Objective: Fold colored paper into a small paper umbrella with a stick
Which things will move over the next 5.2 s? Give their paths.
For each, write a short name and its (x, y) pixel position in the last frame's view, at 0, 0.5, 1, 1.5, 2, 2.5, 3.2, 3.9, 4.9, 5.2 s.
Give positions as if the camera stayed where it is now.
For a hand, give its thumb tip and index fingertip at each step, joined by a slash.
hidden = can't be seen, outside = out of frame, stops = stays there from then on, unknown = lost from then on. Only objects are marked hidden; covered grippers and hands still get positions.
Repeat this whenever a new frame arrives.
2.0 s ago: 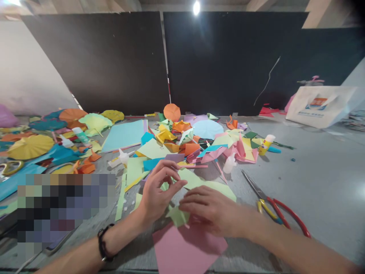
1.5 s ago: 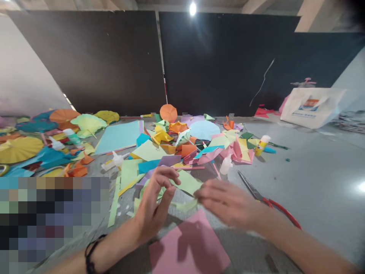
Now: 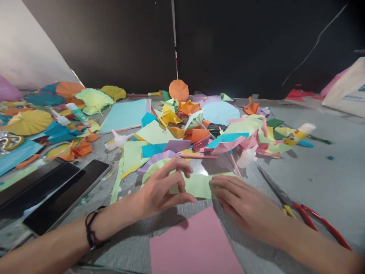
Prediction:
light green paper strip: (202, 186) (203, 189) (212, 188) stops
pink paper square: (194, 247) (194, 247) (197, 251) (209, 264) (205, 262) (202, 261) (196, 262) (195, 256) stops
left hand: (191, 199)/(181, 196) (188, 196)/(192, 198) (193, 225)/(198, 236) (194, 237)/(199, 249) (194, 225)/(202, 237) (194, 220)/(204, 227) (197, 217)/(198, 235) (199, 207)/(190, 218) (209, 217)/(193, 214) (208, 217)/(193, 214)
right hand: (221, 198)/(210, 195) (220, 205)/(207, 201) (218, 222)/(206, 216) (216, 240)/(203, 237) (220, 239)/(207, 238) (222, 233)/(211, 238) (215, 231)/(204, 230) (216, 230)/(204, 231) (218, 216)/(214, 232) (217, 220)/(208, 229)

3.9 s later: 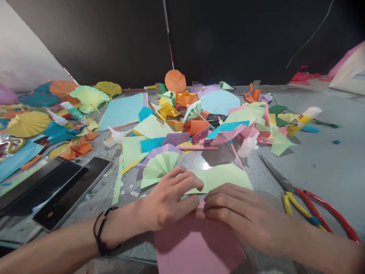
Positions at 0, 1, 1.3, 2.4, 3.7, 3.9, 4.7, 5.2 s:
light green paper strip: (212, 178) (212, 178) (212, 178) (212, 178) (206, 180) (207, 180) (208, 193) (209, 198)
left hand: (199, 198)/(191, 208) (210, 207)/(194, 205) (209, 207)/(194, 205) (200, 195)/(204, 195) (194, 187)/(199, 189) (196, 194)/(202, 191) (198, 193)/(210, 180) (195, 242)/(218, 182)
right hand: (216, 219)/(205, 220) (219, 205)/(215, 221) (218, 209)/(209, 218) (223, 197)/(215, 195) (217, 193)/(212, 190) (220, 189)/(213, 190) (221, 202)/(215, 203) (225, 187)/(223, 187)

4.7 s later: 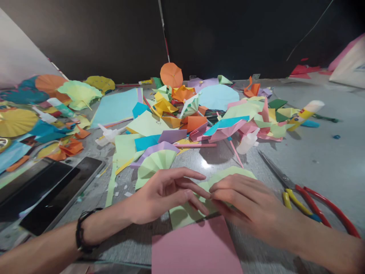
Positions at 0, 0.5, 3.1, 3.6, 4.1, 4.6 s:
light green paper strip: (205, 196) (204, 205) (206, 193) (204, 185) (205, 188) (200, 188)
pink paper square: (195, 250) (195, 250) hidden (295, 158) stops
left hand: (195, 195)/(208, 180) (191, 251)/(216, 183) (192, 220)/(200, 229) (188, 217)/(205, 223) (188, 200)/(183, 212) (182, 201)/(183, 208)
right hand: (220, 202)/(214, 204) (224, 187)/(222, 187) unknown

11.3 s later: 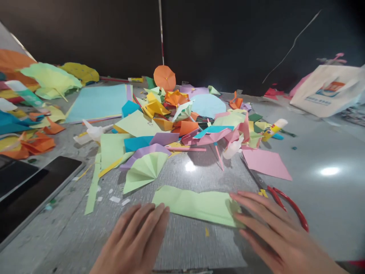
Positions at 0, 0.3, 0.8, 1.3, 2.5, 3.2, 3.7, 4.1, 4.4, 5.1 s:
light green paper strip: (197, 205) (192, 214) (190, 209) stops
right hand: (246, 230)/(231, 217) (223, 221)/(224, 229) (229, 229)/(232, 227) (229, 230)/(230, 238) (238, 232)/(240, 239) (238, 230)/(241, 233) (239, 230)/(241, 234) (239, 230)/(243, 235) (239, 233)/(244, 233) (239, 234)/(243, 230)

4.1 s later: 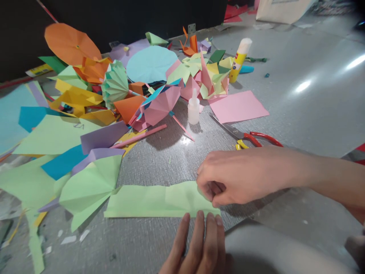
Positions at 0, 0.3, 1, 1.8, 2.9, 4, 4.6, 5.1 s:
left hand: (226, 250)/(219, 222) (225, 248)/(219, 221) (225, 247)/(218, 222) (228, 250)/(215, 221) (225, 247)/(217, 221) (220, 241)/(218, 220) (207, 240)/(218, 220) (210, 240)/(216, 220)

